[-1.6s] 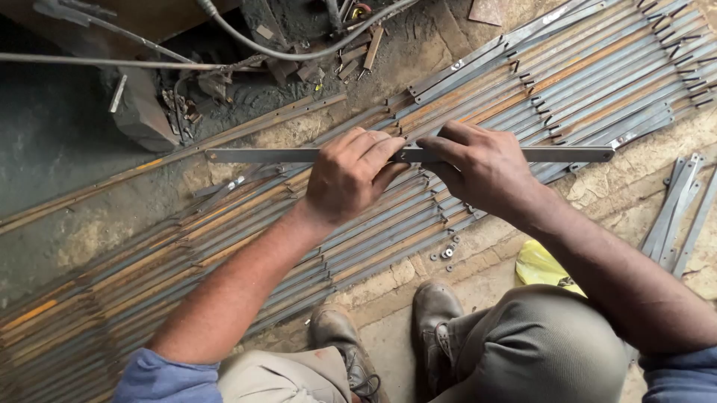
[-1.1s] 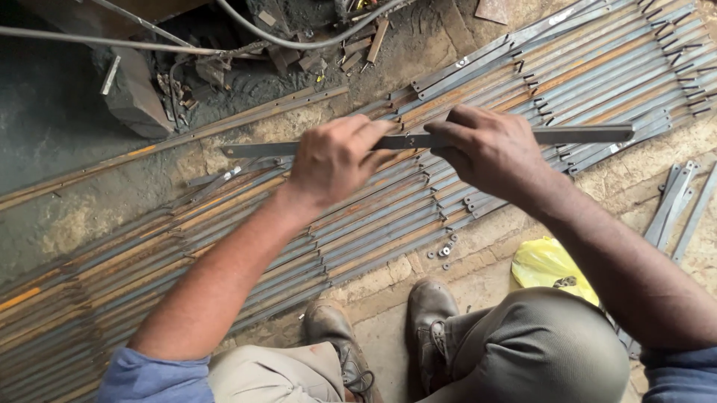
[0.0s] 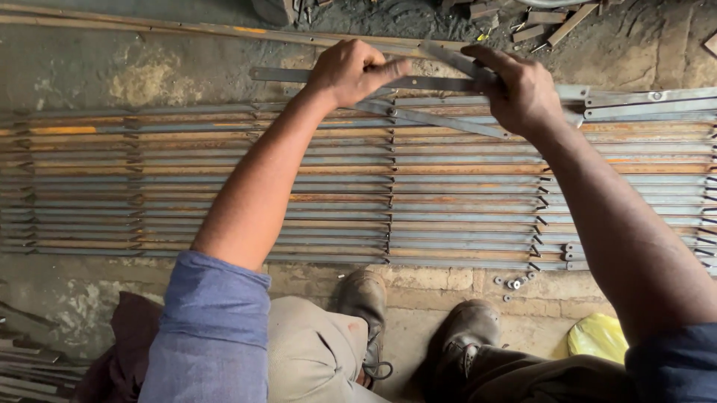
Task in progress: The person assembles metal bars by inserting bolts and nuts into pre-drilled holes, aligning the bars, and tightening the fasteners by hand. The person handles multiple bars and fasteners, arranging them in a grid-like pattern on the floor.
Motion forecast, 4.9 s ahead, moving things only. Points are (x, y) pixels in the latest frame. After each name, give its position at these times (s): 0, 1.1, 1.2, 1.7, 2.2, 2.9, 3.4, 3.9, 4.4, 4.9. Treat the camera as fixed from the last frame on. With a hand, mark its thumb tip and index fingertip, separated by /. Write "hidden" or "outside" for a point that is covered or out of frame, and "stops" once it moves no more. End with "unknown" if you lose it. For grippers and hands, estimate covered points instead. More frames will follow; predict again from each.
riveted flat steel bar linkage: (412, 82) (398, 116) (401, 118) (400, 118) (400, 119) stops
riveted flat steel bar linkage: (493, 87) (466, 106) (465, 107) (463, 106) (462, 109) stops
left hand: (405, 75)/(357, 85) (382, 113)/(374, 113) (381, 116)/(373, 117) (379, 119)/(369, 119) (382, 119)/(372, 118) (380, 121)/(370, 124) (377, 115)/(371, 118) (376, 119)/(370, 122) (375, 119)/(369, 123) (377, 122)/(363, 108)
right hand: (477, 77)/(468, 52) (444, 98)/(436, 90) (443, 98)/(431, 83) (442, 97)/(426, 87) (441, 100)/(423, 97) (437, 107)/(420, 103) (437, 104)/(419, 101) (435, 104)/(424, 103) (435, 107)/(422, 105) (473, 94)/(467, 89)

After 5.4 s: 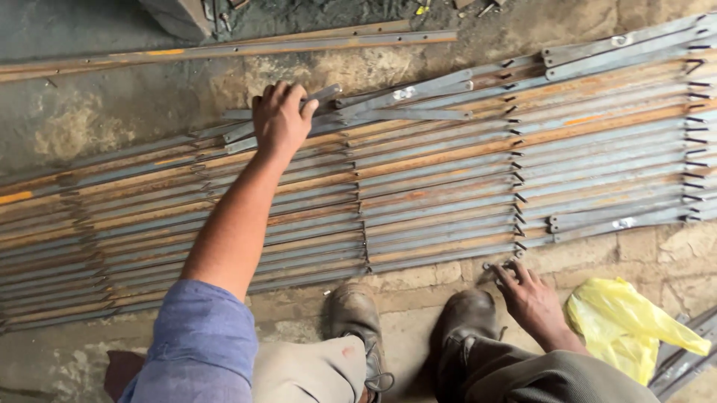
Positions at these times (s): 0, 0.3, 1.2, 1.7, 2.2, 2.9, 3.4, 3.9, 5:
riveted flat steel bar linkage: (347, 116) (347, 117) (343, 128) (340, 131) stops
riveted flat steel bar linkage: (404, 94) (404, 94) (404, 94) (402, 108) (397, 108) (401, 107) (402, 107) (399, 112) (396, 108)
small steel washer: hidden (509, 259) (346, 112) (333, 115) (328, 117) hidden hidden hidden hidden
left hand: (316, 101)/(301, 101) (316, 101)/(300, 96) (309, 108)/(310, 101) (316, 110)/(317, 105) (316, 108)/(319, 104) (318, 109)/(317, 98) (322, 124)/(319, 112) (317, 119)/(311, 106) (312, 120)/(311, 107)
right hand: (502, 289)/(495, 264) (505, 276)/(500, 270) (344, 112)/(341, 105) (337, 115)/(334, 109) (334, 113)/(333, 109) (341, 113)/(345, 109) (343, 114)/(344, 109) (336, 112)/(347, 108) (329, 114)/(346, 110)

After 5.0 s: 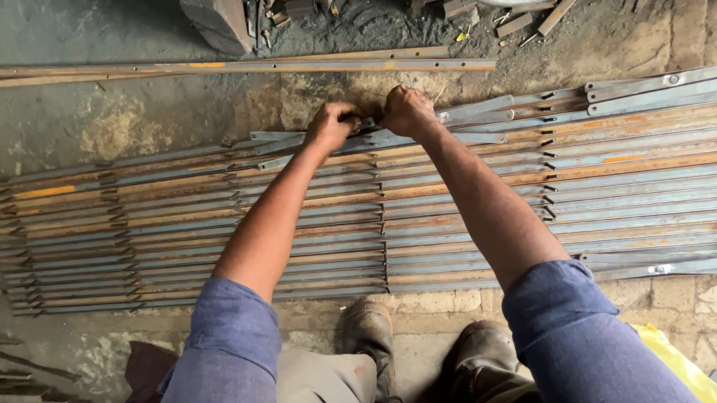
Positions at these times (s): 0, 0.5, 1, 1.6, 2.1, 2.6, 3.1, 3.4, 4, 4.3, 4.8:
left hand: (358, 121)/(358, 108) (360, 121)/(364, 113) (313, 157)/(296, 122) (279, 163)/(272, 130) (276, 163)/(269, 128) (281, 159)/(274, 130) (270, 153)/(273, 138) (272, 158)/(270, 141) (275, 158)/(277, 140) (298, 160)/(311, 127) (311, 126)/(319, 87)
right hand: (376, 117)/(392, 115) (376, 113)/(390, 114) (473, 137)/(470, 100) (503, 128)/(498, 96) (506, 138)/(501, 84) (609, 305)/(639, 270) (571, 378)/(580, 349) (567, 363)/(574, 333) (574, 321)/(586, 294) (659, 355)/(693, 349) outside

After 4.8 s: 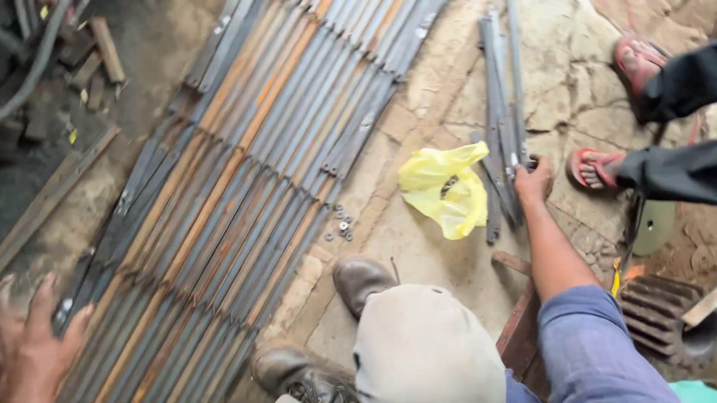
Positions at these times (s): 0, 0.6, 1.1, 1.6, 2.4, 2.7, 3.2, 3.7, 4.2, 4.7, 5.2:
riveted flat steel bar linkage: (518, 90) (524, 108) (560, 87) (583, 77) (492, 96) (344, 133) (169, 310) (183, 335) (240, 312) (251, 307) (264, 297)
left hand: (89, 315)/(47, 292) (140, 274)/(118, 238) (163, 269)/(146, 228) (164, 276)/(144, 236) (156, 281)/(132, 243) (281, 272)/(260, 224) (198, 290)/(182, 293) (234, 290)/(217, 284) (237, 335)/(218, 338) (245, 331)/(228, 334) (251, 326)/(244, 334)
right hand: (514, 164)/(532, 152) (529, 163)/(526, 156) (557, 133)/(543, 112) (574, 120)/(576, 123) (446, 182)/(448, 168) (386, 248)/(377, 236) (318, 231)/(294, 252) (246, 273)/(218, 263) (280, 249)/(253, 242) (285, 272)/(266, 269) (293, 251)/(284, 238)

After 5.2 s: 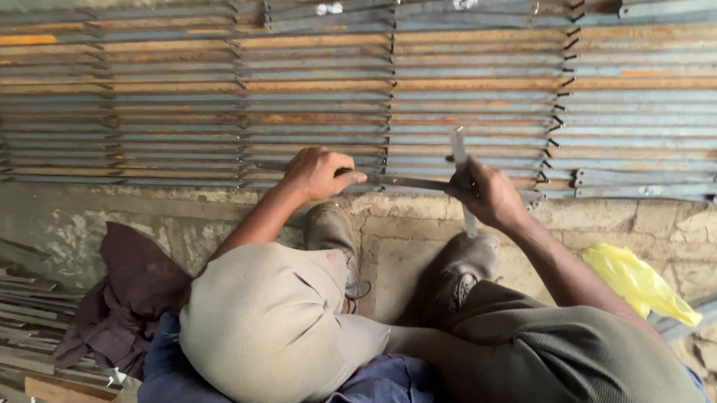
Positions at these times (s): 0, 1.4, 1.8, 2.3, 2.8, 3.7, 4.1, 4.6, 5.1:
small steel washer: hidden hidden hidden hidden hidden hidden (531, 212) (522, 222) (404, 191)
left hand: (363, 182)/(347, 176) (362, 181)/(350, 171) (357, 183)/(348, 171) (360, 180)/(349, 169) (354, 185)/(344, 174) (346, 176)/(353, 164) (352, 166)/(357, 150) (364, 165)/(364, 149) (400, 187)/(406, 185)
right hand: (449, 190)/(459, 175) (444, 192)/(425, 175) (454, 199)/(415, 195) (453, 194)/(417, 188) (447, 203)/(412, 194) (456, 209)/(418, 187) (556, 222)/(551, 209) (522, 218)/(524, 214) (409, 193)/(408, 188)

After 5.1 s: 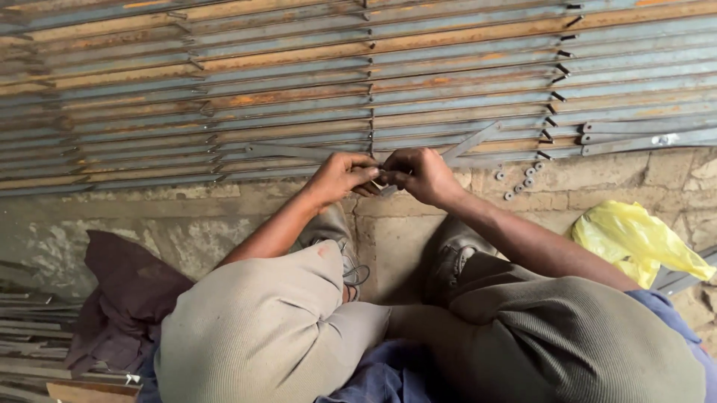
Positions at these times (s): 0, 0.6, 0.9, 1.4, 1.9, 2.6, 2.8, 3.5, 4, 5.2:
riveted flat steel bar linkage: hidden hidden hidden hidden (651, 305) (673, 301) (665, 284) outside (455, 176) (453, 196)
small steel washer: (379, 174) (368, 169) (366, 174) (396, 178) (396, 178) (396, 178) (396, 178) hidden hidden hidden
rusty red metal stool: hidden hidden hidden hidden outside (323, 354) stops
left hand: (376, 169)/(383, 166) (372, 168)/(369, 171) (368, 166)/(366, 169) (368, 161)/(357, 168) (303, 141)/(301, 154) (307, 174)/(309, 190) (316, 189)/(316, 201) (432, 288)/(455, 227) (370, 213)/(376, 195) (347, 222)/(376, 196)
right hand: (386, 175)/(384, 170) (400, 158)/(396, 155) (437, 161)/(435, 155) (712, 222)/(690, 229) (548, 393)/outside (577, 321)/(600, 335) (574, 309)/(591, 314) (577, 294)/(587, 297) (505, 225)/(519, 181) (469, 202)/(484, 191)

